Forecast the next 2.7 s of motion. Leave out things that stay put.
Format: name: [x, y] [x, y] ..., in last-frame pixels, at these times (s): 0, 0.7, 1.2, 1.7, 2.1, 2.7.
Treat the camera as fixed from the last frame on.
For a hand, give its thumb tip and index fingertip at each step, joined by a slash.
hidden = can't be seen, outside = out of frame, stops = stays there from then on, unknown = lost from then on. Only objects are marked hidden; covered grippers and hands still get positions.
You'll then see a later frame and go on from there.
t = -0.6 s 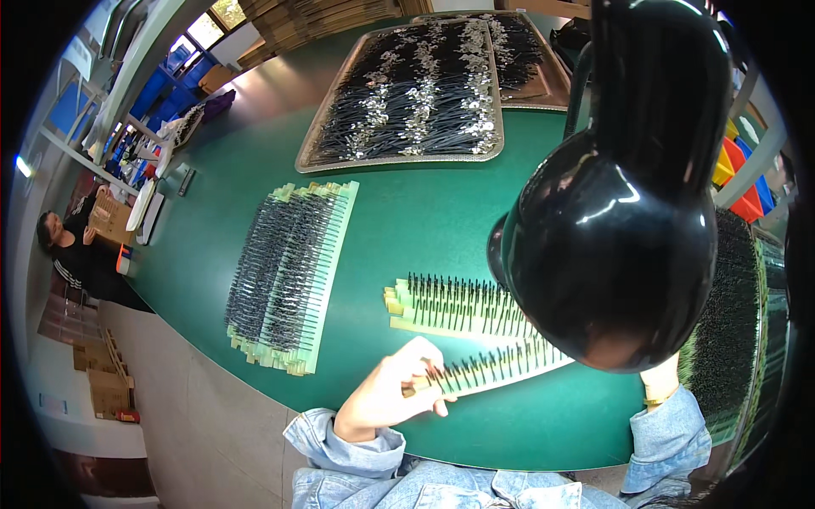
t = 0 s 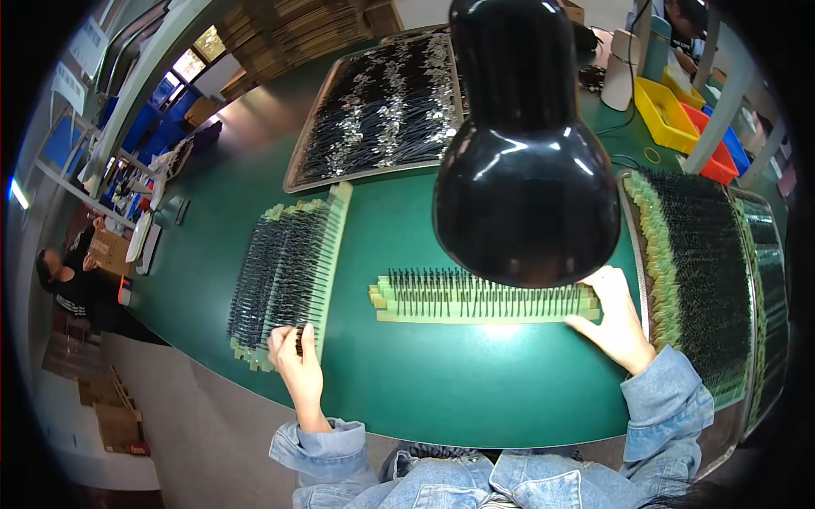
green strip of black pins: [484, 303] [486, 315] [489, 320] [477, 335] [572, 315] [579, 332]
left hand: [313, 329]/[310, 333] [401, 323]/[399, 296] [388, 324]/[388, 305] [341, 320]/[343, 318] [338, 319]/[341, 308] [312, 328]/[317, 306]
right hand: [579, 318]/[583, 282] [584, 324]/[591, 302] [588, 321]/[594, 308] [581, 315]/[584, 312] [598, 297]/[583, 293] [600, 332]/[578, 317]

